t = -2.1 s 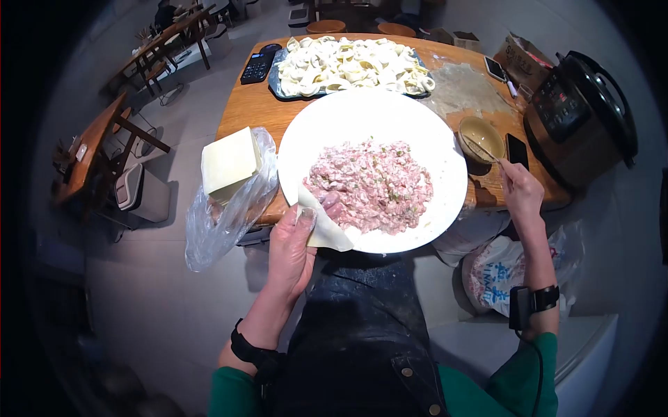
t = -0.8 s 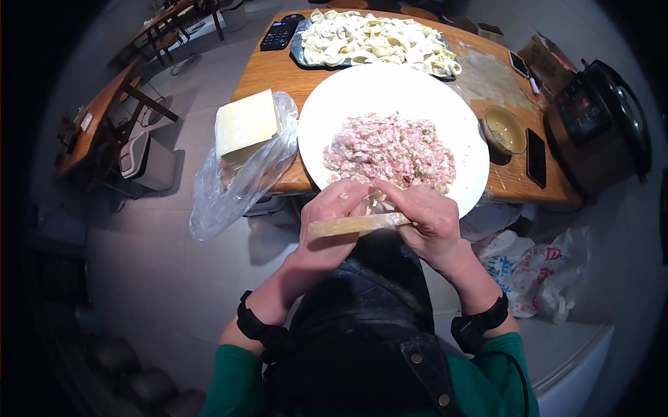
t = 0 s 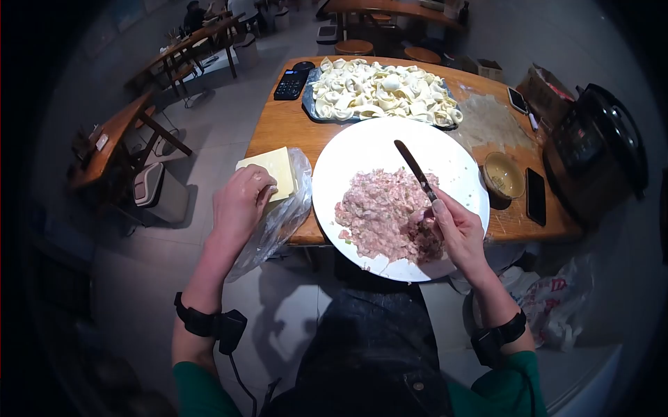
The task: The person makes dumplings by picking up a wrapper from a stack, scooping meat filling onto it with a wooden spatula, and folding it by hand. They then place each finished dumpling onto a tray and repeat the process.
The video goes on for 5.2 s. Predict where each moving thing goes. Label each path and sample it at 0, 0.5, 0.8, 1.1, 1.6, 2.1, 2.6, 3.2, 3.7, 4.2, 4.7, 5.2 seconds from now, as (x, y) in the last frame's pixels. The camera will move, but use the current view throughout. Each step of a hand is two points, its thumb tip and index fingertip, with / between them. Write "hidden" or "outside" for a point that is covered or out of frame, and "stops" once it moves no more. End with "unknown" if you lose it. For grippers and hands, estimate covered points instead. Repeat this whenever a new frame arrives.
wooden spatula: (416, 172) (441, 265) (437, 265) (429, 259) (430, 272) (413, 300) (442, 229) (403, 236) (446, 235) (410, 259) (411, 256) (500, 171)
dumpling wrapper: (271, 171) (240, 170) (299, 273) (352, 308) (385, 299) (373, 306) (372, 257) (378, 239) (342, 239) (363, 246) stops
left hand: (268, 191)/(270, 184) (214, 167)/(231, 154) (270, 258)/(292, 244) (337, 294)/(352, 284) (373, 280)/(393, 272) (355, 291)/(379, 284) (347, 243)/(375, 234) (348, 224)/(376, 209) (315, 229)/(339, 212) (320, 224)/(364, 196) (342, 225)/(347, 202) (358, 229)/(369, 217)
right hand: (437, 203)/(429, 184) (471, 287)/(462, 271) (471, 287)/(458, 271) (465, 281)/(452, 267) (457, 290)/(440, 273) (446, 321)/(434, 306) (464, 253)/(458, 239) (443, 261)/(430, 243) (468, 251)/(464, 248) (431, 269)/(409, 249) (438, 264)/(431, 253) (517, 192)/(514, 193)

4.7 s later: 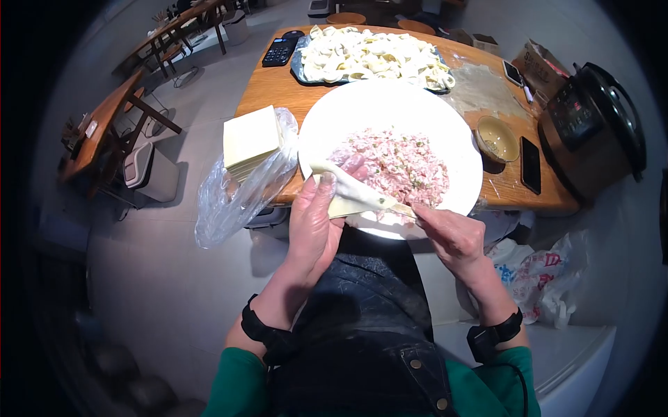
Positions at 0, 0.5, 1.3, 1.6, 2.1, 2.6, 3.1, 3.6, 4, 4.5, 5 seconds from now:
wooden spatula: (401, 210) (493, 131) (413, 169) (328, 214) (338, 57) (344, 55) (437, 202) (435, 221) (426, 220) (394, 261) (373, 235)
dumpling wrapper: (353, 194) (352, 197) (354, 200) (355, 202) (366, 66) hidden hidden hidden hidden hidden hidden
dumpling wrapper: (252, 136) (252, 136) (252, 136) (252, 136) (252, 136) (252, 129) (249, 117) (284, 223) (351, 265) (362, 261) (345, 246)
left hand: (326, 174)/(333, 153) (344, 178)/(356, 168) (328, 186)/(342, 169) (343, 205)/(348, 189) (281, 185)/(284, 155) (254, 148)/(255, 136) (227, 119)/(230, 115) (253, 215)/(271, 199) (337, 252)/(353, 252) (342, 244)/(366, 238) (325, 229)/(348, 221)
right hand: (430, 219)/(422, 205) (511, 152)/(508, 154) (380, 205)/(380, 192) (370, 205)/(360, 188) (364, 67)/(367, 69) (366, 67)/(365, 64) (458, 224)/(449, 210) (471, 248)/(457, 229) (461, 245)/(447, 229) (439, 283)/(424, 266) (415, 264)/(400, 241)

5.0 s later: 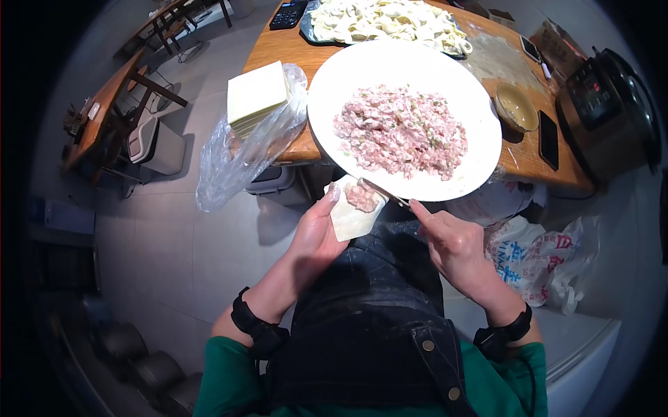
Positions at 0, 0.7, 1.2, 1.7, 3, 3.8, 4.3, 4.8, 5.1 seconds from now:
wooden spatula: (387, 194) (382, 210) (415, 191) (504, 115) (373, 186) (442, 103) (468, 179) (461, 174) (445, 190)
dumpling wrapper: (356, 207) (349, 196) (342, 169) (341, 164) (381, 162) hidden hidden hidden hidden
dumpling wrapper: (257, 92) (257, 92) (257, 92) (257, 92) (257, 92) (258, 83) (240, 95) (332, 217) (384, 222)
left hand: (335, 186)/(360, 179) (313, 185)/(344, 172) (286, 152)/(336, 117) (321, 135)/(331, 122) (367, 161)/(374, 141) (255, 103)/(256, 97) (198, 99)/(222, 81) (308, 200)/(331, 194) (363, 201)/(384, 202)
right hand: (432, 228)/(417, 201) (428, 230)/(413, 198) (418, 205)/(394, 185) (524, 150)/(522, 136) (396, 156)/(395, 133) (462, 134)/(453, 114) (499, 211)/(491, 190) (495, 198)/(483, 180) (478, 215)/(465, 195)

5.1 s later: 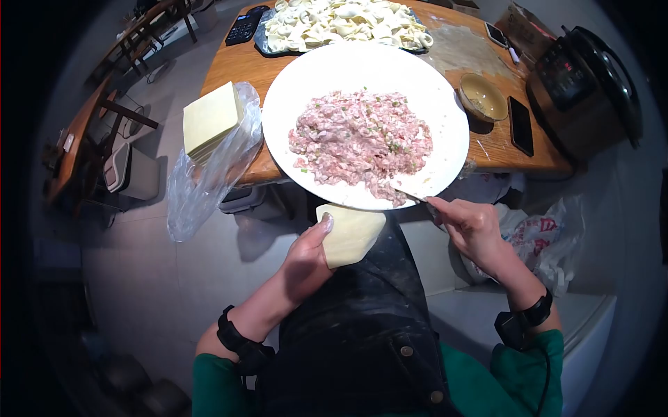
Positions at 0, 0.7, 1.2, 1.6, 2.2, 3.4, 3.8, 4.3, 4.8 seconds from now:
wooden spatula: (409, 196) (375, 222) (452, 145) (486, 109) (372, 152) (347, 48) (413, 182) (427, 185) (433, 181)
dumpling wrapper: (351, 235) (324, 212) (318, 196) (320, 186) (328, 192) hidden hidden hidden hidden
dumpling wrapper: (211, 118) (211, 118) (211, 118) (211, 118) (211, 118) (212, 111) (199, 102) (247, 199) (323, 242)
left hand: (325, 217)/(349, 214) (286, 195)/(319, 170) (281, 176)/(297, 149) (301, 166)/(312, 153) (310, 169)/(322, 148) (203, 136)/(207, 125) (178, 109)/(185, 103) (204, 199)/(229, 177) (299, 227)/(321, 224)
right hand: (448, 217)/(431, 199) (393, 235)/(369, 204) (383, 224)/(364, 206) (508, 124)/(506, 121) (389, 190)/(389, 184) (375, 78)/(367, 68) (447, 208)/(434, 188) (468, 208)/(452, 191) (469, 207)/(452, 189)

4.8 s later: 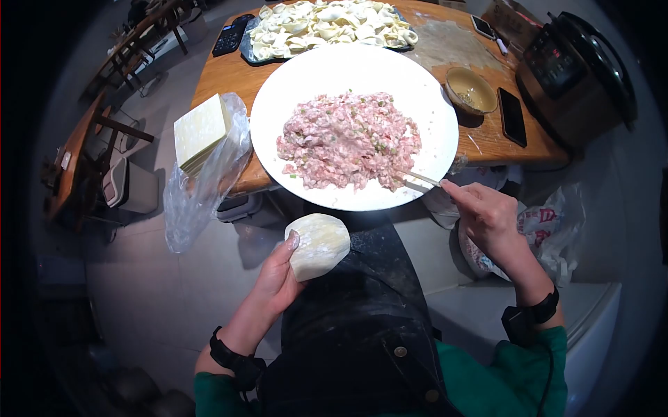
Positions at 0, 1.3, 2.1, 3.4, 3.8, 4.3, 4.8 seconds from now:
wooden spatula: (422, 178) (350, 224) (363, 207) (366, 151) (306, 207) (330, 59) (375, 194)
dumpling wrapper: (317, 246) (333, 224) (299, 198) (319, 196) (325, 192) hidden hidden
dumpling wrapper: (199, 129) (199, 129) (199, 129) (199, 129) (199, 129) (198, 122) (170, 104)
left hand: (292, 232)/(313, 228) (293, 214)/(324, 197) (272, 181)/(284, 160) (291, 184)/(306, 164) (313, 202)/(317, 177) (192, 153)/(192, 140) (156, 120)/(164, 113)
right hand: (460, 203)/(440, 185) (391, 244)/(371, 213) (410, 215)/(397, 200) (344, 194)/(342, 177) (344, 182)/(344, 175) (364, 84)/(356, 76) (422, 218)/(400, 199)

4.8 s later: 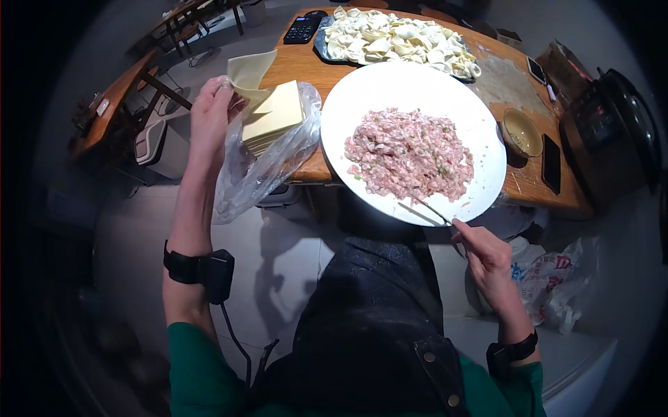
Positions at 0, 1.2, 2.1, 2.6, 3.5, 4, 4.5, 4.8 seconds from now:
wooden spatula: (433, 211) (422, 197) (413, 208) (399, 240) (415, 215) (518, 128) (428, 178) (458, 168)
dumpling wrapper: (248, 76) (347, 247) (374, 235) (358, 234) (356, 192) (377, 194) (385, 188) (393, 189)
left hand: (232, 87)/(241, 82) (336, 236)/(348, 230) (362, 212)/(385, 205) (331, 217)/(360, 210) (337, 168)/(347, 149) (372, 174)/(382, 164) (365, 163)/(380, 148) (365, 169)/(382, 153)
right hand: (468, 241)/(456, 220) (458, 229)/(444, 209) (449, 238)/(432, 218) (438, 262)/(427, 236) (451, 230)/(441, 214) (534, 153)/(532, 151) (414, 223)/(427, 201) (423, 199)/(424, 182)

